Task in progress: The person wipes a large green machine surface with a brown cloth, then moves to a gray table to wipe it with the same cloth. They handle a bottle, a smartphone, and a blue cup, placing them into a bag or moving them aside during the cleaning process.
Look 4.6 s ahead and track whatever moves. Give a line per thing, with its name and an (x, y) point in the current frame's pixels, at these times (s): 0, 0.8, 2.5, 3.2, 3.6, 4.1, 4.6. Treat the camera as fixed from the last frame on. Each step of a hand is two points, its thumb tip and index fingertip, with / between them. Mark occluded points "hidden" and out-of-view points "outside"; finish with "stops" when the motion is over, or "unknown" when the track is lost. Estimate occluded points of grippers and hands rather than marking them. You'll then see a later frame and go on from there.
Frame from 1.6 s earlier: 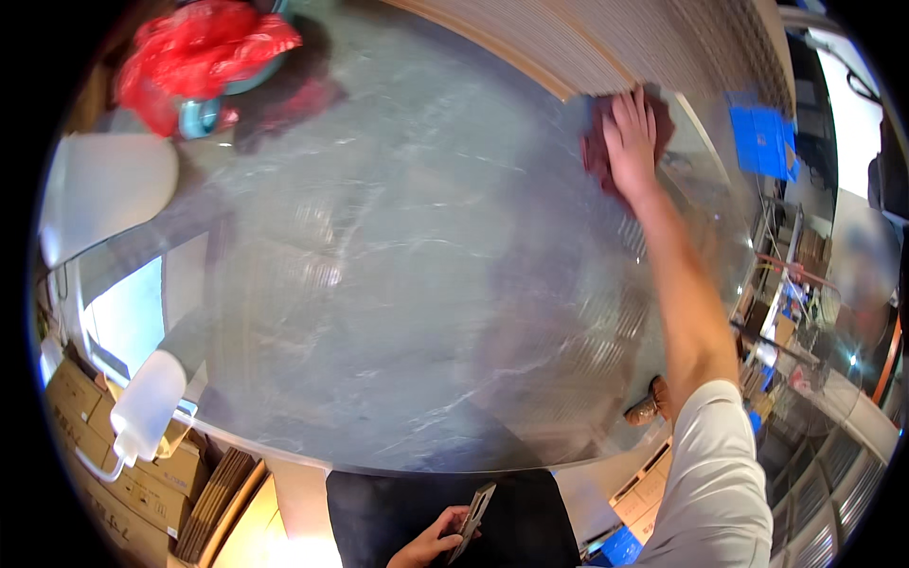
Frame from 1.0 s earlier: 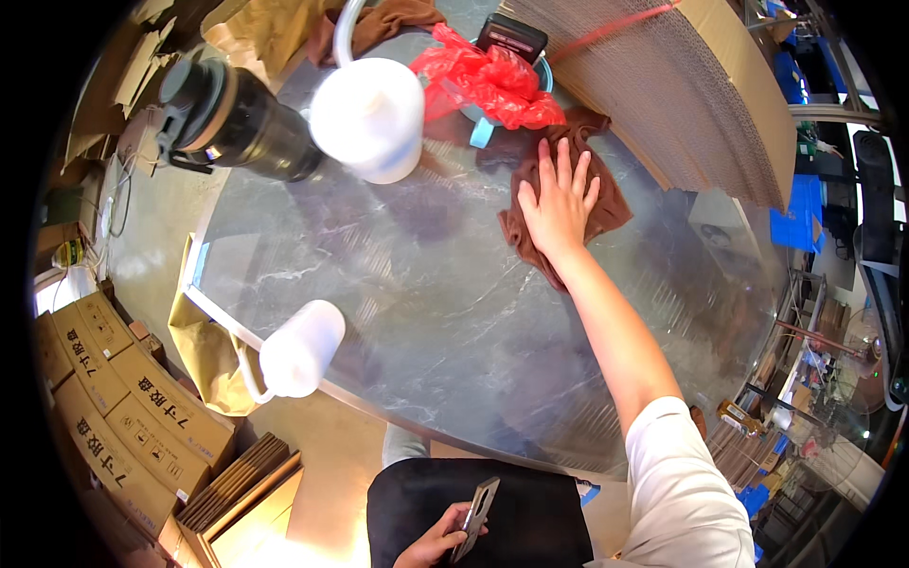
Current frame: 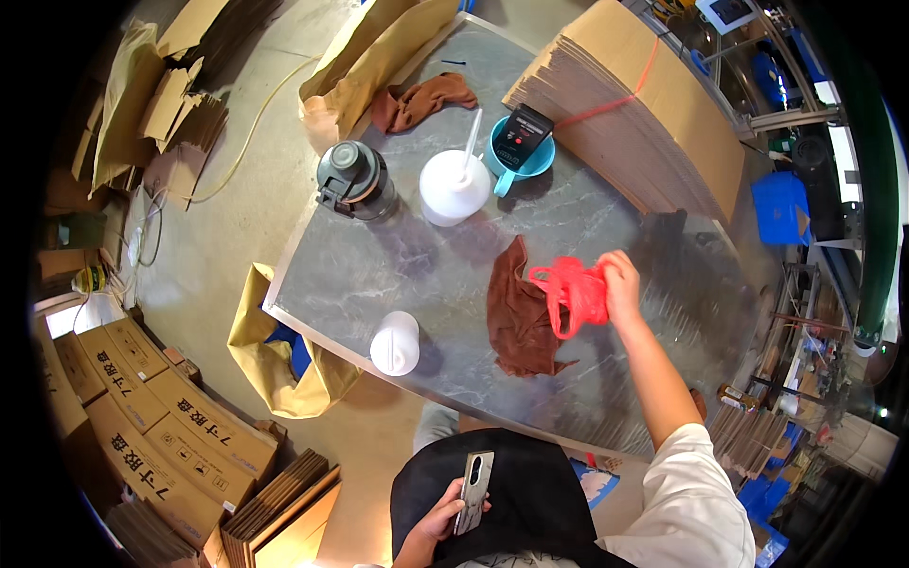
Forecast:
brown wiping cloth: (520, 315) (520, 315) (520, 315) (520, 315) (551, 262) (531, 146) (522, 238)
red plastic bag: (572, 293) (588, 346) (579, 445) (524, 386) (512, 338) (471, 202) (536, 313)
blue cup with a black phone: (518, 151) (618, 291) (642, 343) (656, 349) stops
silver-backed smartphone: (473, 491) (499, 467) (658, 342) (678, 354) stops
large white squeeze bottle: (454, 186) (454, 186) (454, 186) (454, 186) (445, 181) (482, 317) (466, 226)
left hand: (462, 500)/(475, 482) (489, 479)/(495, 454) (629, 360)/(613, 336) (520, 322)/(468, 302) (483, 197)/(391, 186) (516, 338)/(425, 306) (503, 246)/(410, 228)
right hand: (600, 259)/(600, 260) (613, 319)/(616, 316) (602, 422)/(600, 413) (523, 371)/(535, 338) (502, 279)/(527, 239) (481, 138)/(510, 117) (476, 280)/(463, 254)

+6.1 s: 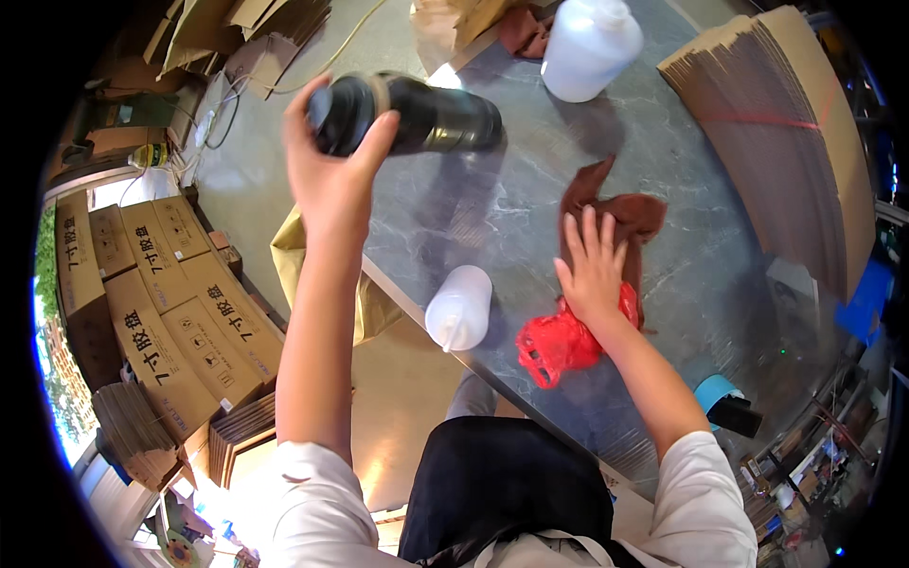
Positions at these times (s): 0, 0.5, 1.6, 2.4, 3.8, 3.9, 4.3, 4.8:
brown wiping cloth: (611, 227) (461, 105) (606, 264) (454, 177) (658, 417) (666, 420) (623, 337) (620, 374)
red plastic bag: (565, 341) (492, 198) (601, 374) (439, 295) (594, 458) (592, 439) (502, 322) (297, 271)
black water bottle: (405, 116) (274, 275) (509, 111) stops
small white squeeze bottle: (459, 308) (459, 308) (459, 308) (346, 398) (431, 204) stops
left hand: (396, 117)/(333, 83) (236, 310)/(188, 285) (449, 372)/(385, 269) (383, 417)/(307, 391) (460, 199)/(342, 184) (463, 222)/(353, 195) (520, 388)/(524, 338) (315, 290)/(298, 279)
right hand: (559, 258)/(570, 215) (430, 145)/(409, 119) (591, 309)/(586, 275) (422, 213)/(430, 167) (644, 423)/(664, 414) (651, 417)/(667, 416) (576, 308)/(605, 308) (594, 396)/(618, 375)

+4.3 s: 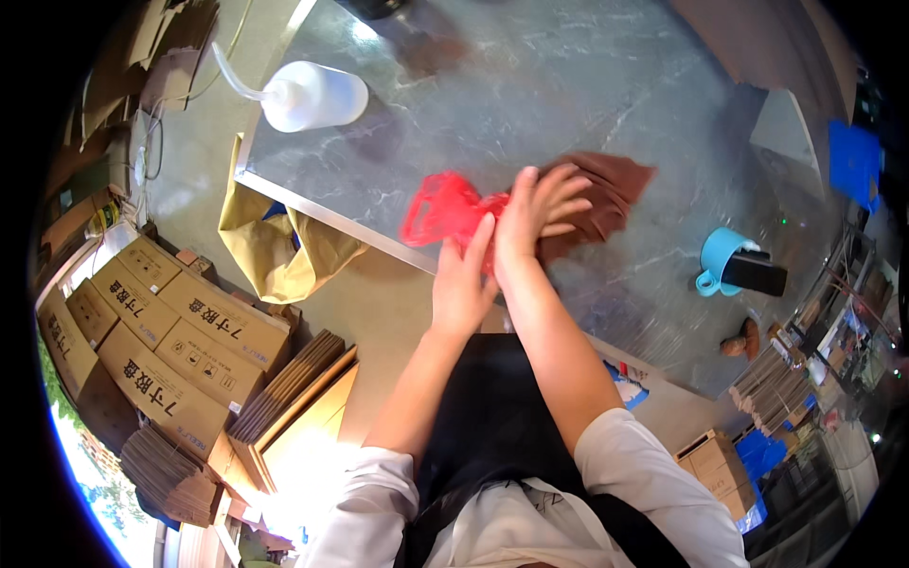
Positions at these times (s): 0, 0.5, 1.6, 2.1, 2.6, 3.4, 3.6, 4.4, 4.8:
brown wiping cloth: (596, 196) (603, 249) (541, 193) (514, 95) (509, 90) (496, 148) (608, 260) (323, 163) (289, 181)
red plastic bag: (452, 213) (245, 242) hidden hidden outside hidden hidden hidden hidden
left hand: (495, 283)/(479, 223) (266, 253)/(249, 251) (112, 168)/(108, 120) unknown
right hand: (530, 174)/(569, 171) (588, 278)/(609, 247) (489, 185)/(527, 146) (473, 124)/(518, 85) (464, 130)/(511, 89) (468, 176)/(472, 133) (577, 271)/(600, 241) (294, 202)/(294, 163) (318, 212)/(291, 191)

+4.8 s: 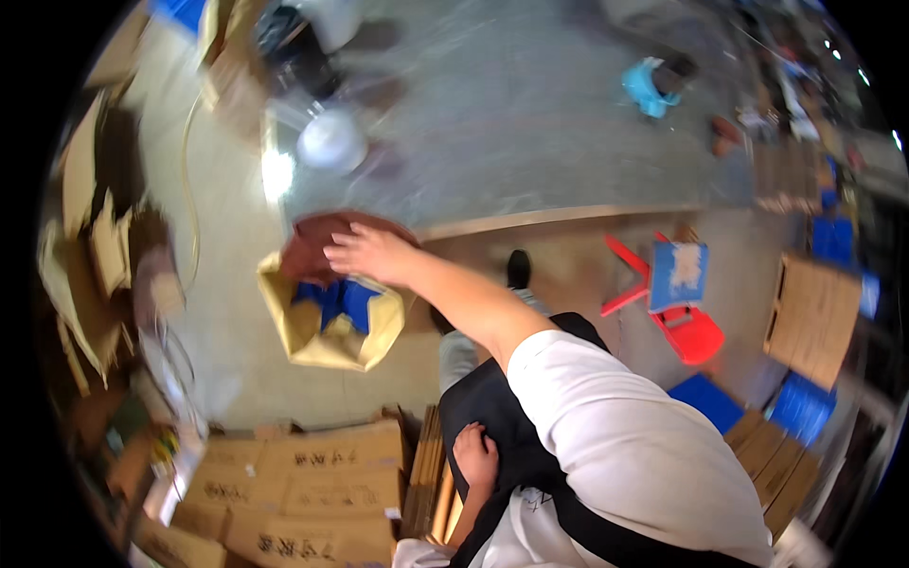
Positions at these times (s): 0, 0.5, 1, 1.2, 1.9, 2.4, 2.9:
brown wiping cloth: (334, 244) (661, 409) (644, 348) (644, 239) (644, 239) hidden hidden
left hand: (485, 436)/(481, 427) (430, 385)/(426, 376) (420, 348)/(412, 337) (473, 365)/(468, 353) (601, 335)/(595, 324) (675, 326)/(672, 319) (736, 318)/(732, 313)
right hand: (369, 260)/(338, 259) (665, 364)/(663, 360) (652, 342)/(646, 315) (628, 326)/(639, 292) (601, 496)/(597, 492) (610, 456)/(608, 455) (666, 428)/(664, 428)

